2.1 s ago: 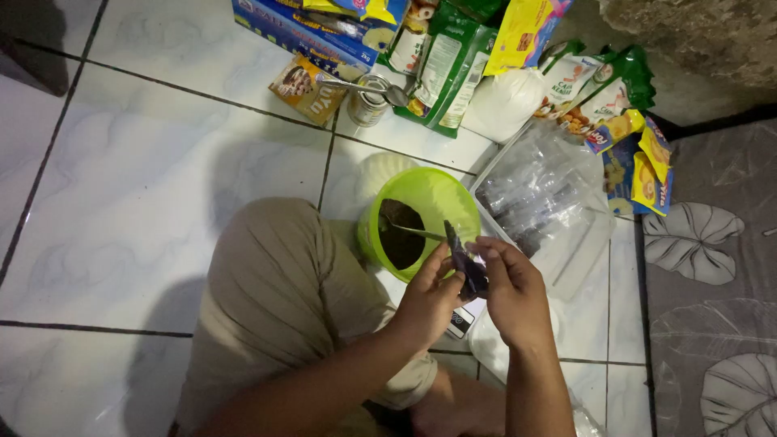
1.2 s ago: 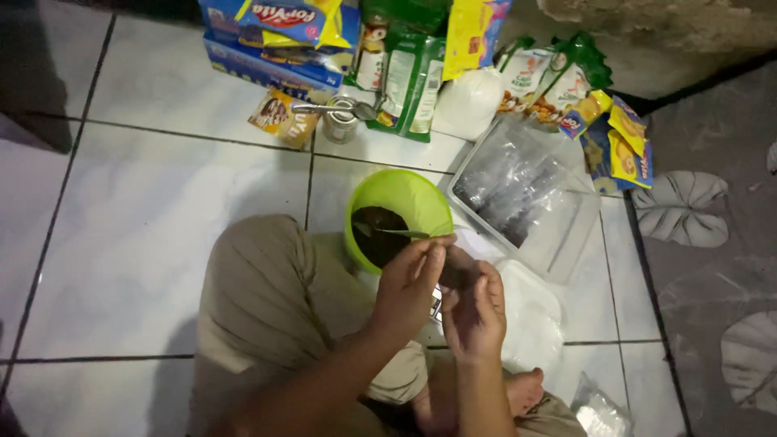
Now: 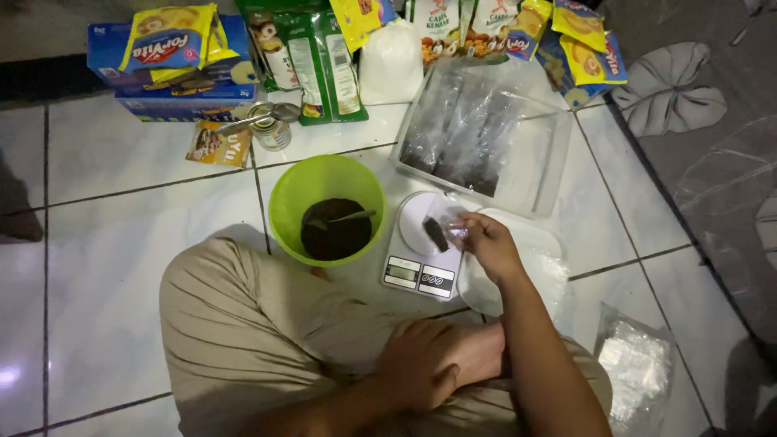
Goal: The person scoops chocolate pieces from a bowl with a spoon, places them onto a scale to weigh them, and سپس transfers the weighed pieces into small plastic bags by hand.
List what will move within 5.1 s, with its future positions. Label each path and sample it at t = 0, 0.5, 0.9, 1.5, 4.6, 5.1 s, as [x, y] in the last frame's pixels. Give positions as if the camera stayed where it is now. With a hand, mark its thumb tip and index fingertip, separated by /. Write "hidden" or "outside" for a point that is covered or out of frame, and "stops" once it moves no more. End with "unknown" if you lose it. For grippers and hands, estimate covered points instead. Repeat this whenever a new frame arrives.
small clear plastic bag of chocolate pieces: [441, 231] [446, 228] [446, 228] [446, 228] [482, 177] [483, 176]
right hand: [469, 220]/[459, 217] [476, 225]/[484, 212] [478, 222]/[485, 211] [479, 223]/[482, 216] [467, 192]/[466, 193] [464, 204]/[470, 188]

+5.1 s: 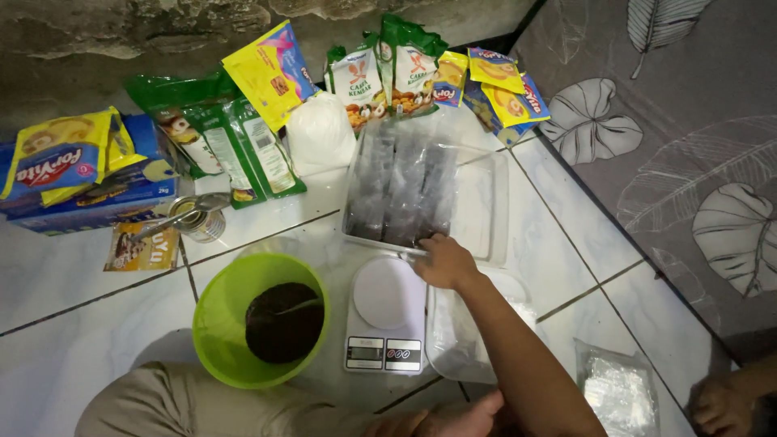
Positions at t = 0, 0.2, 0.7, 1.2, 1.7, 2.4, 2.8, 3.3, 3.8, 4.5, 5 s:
small clear plastic bag of chocolate pieces: hidden hidden [476, 312] [474, 320] [467, 383] [371, 410] [354, 434] [336, 405] [341, 403] [363, 405] [356, 427]
right hand: [416, 265]/[421, 244] [420, 266]/[421, 245] [476, 314]/[486, 308] [487, 312]/[484, 314] [487, 364]/[471, 364] [395, 420]/[401, 398] [376, 412]/[379, 392] [353, 393]/[351, 398] [361, 395]/[365, 396] [390, 394]/[390, 395] [375, 425]/[365, 422]

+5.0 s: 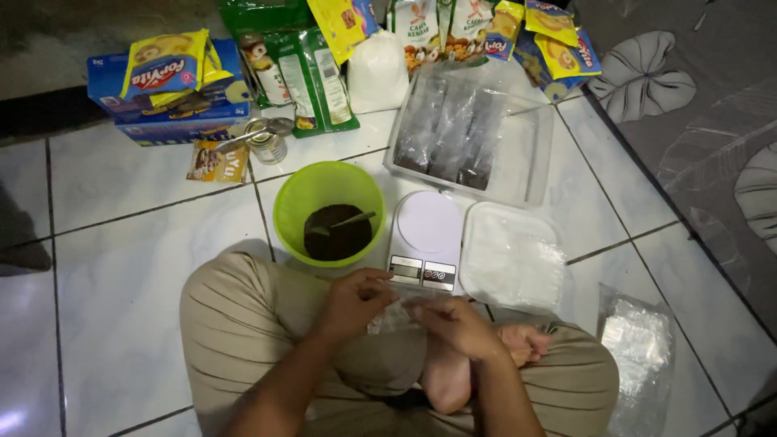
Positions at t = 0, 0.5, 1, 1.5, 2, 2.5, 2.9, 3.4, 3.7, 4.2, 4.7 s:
small clear plastic bag of chocolate pieces: [396, 316] [403, 313] [408, 305] [415, 320] [399, 305] [263, 218] [270, 197] [269, 200] [262, 203] [266, 208] [305, 214]
metal spoon: [341, 223] [341, 223] [341, 223] [341, 223] [341, 223] [341, 223] [332, 223] [348, 228] [342, 236] [340, 224] [364, 206]
left hand: [396, 294]/[392, 279] [393, 293]/[391, 273] [389, 285]/[383, 271] [414, 313]/[422, 302] [384, 300]/[386, 299] [252, 212]/[255, 211] [255, 197]/[253, 193] [256, 192]/[254, 188] [253, 194]/[250, 191] [255, 198]/[251, 194] [305, 233]/[296, 211]
right hand: [414, 312]/[404, 312] [422, 298]/[409, 303] [432, 292]/[413, 293] [425, 304]/[410, 305] [507, 296]/[443, 290] [430, 252]/[419, 249] [347, 227]/[355, 231] [361, 213]/[370, 219] [343, 238]/[355, 234] [341, 225]/[353, 227] [375, 202]/[377, 206]

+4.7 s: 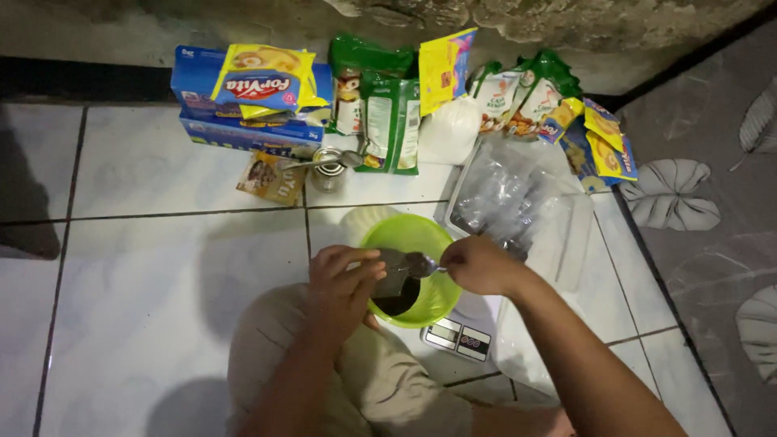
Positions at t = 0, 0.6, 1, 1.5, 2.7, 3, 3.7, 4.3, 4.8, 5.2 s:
small clear plastic bag of chocolate pieces: [390, 272] [408, 276] [406, 272] [393, 271] [386, 274] [392, 275] [403, 279] [397, 277] [403, 289] [467, 364]
metal spoon: [433, 267] [454, 270] [415, 264] [458, 248] [404, 267] [427, 267] [434, 263] [457, 243] [420, 260] [397, 271]
left hand: [388, 292]/[380, 266] [410, 280]/[409, 261] [398, 267]/[403, 261] [375, 261]/[376, 258] [370, 268]/[369, 267] [377, 269]/[377, 268] [396, 266]/[397, 260] [378, 263]/[381, 263] [390, 303]/[393, 301] [508, 361]/[507, 356]
right hand: [448, 268]/[442, 269] [469, 272]/[465, 273] [437, 274]/[443, 277] [471, 258]/[474, 260] [410, 276]/[407, 275] [441, 267]/[429, 264] [452, 262]/[445, 265] [480, 249]/[479, 263] [444, 288]/[423, 276] [514, 374]/[484, 317]

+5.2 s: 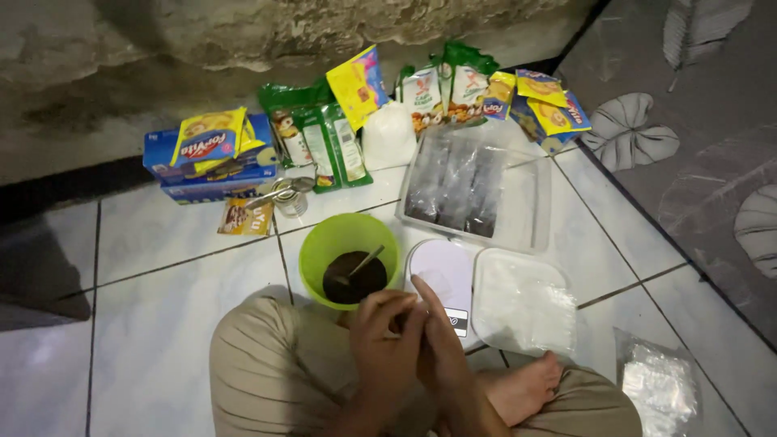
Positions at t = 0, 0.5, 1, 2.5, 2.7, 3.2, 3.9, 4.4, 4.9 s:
small clear plastic bag of chocolate pieces: [402, 322] [450, 332] [467, 320] [473, 327] [466, 339] [452, 275] [442, 265] stops
left hand: [415, 304]/[414, 300] [434, 304]/[441, 293] [457, 297]/[470, 297] [454, 324]/[451, 319] [449, 325]/[448, 319] [458, 372]/[454, 375] [459, 370]/[453, 375] [465, 369]/[452, 374] [467, 368]/[453, 373]
right hand: [430, 316]/[414, 278] [480, 317]/[442, 297] [487, 317]/[460, 313] [495, 311]/[488, 300] [481, 319]/[476, 306] [468, 261]/[460, 263] [483, 258]/[487, 248] stops

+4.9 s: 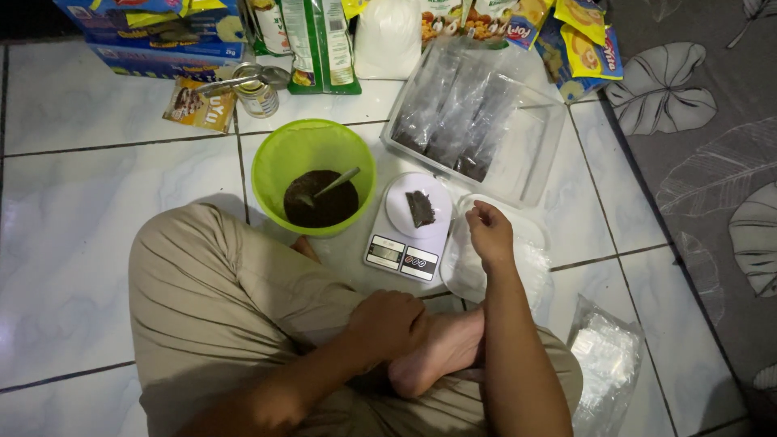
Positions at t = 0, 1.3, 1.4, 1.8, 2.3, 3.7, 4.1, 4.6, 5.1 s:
small clear plastic bag of chocolate pieces: [422, 208] [415, 273] [411, 271] [387, 227] [380, 216] stops
left hand: [426, 320]/[411, 322] [415, 288]/[422, 270] [409, 279]/[417, 268] [379, 238]/[397, 244] [361, 228]/[393, 235] [371, 234]/[389, 245] [371, 234]/[391, 243] [372, 236]/[392, 247] [372, 236]/[393, 236]
right hand: [471, 211]/[474, 203] [447, 249]/[441, 248] [437, 245]/[433, 243] [379, 196]/[363, 200] [360, 177]/[351, 178] [368, 182]/[355, 194] [369, 183]/[358, 183] [368, 187]/[359, 181] [375, 189]/[363, 187]

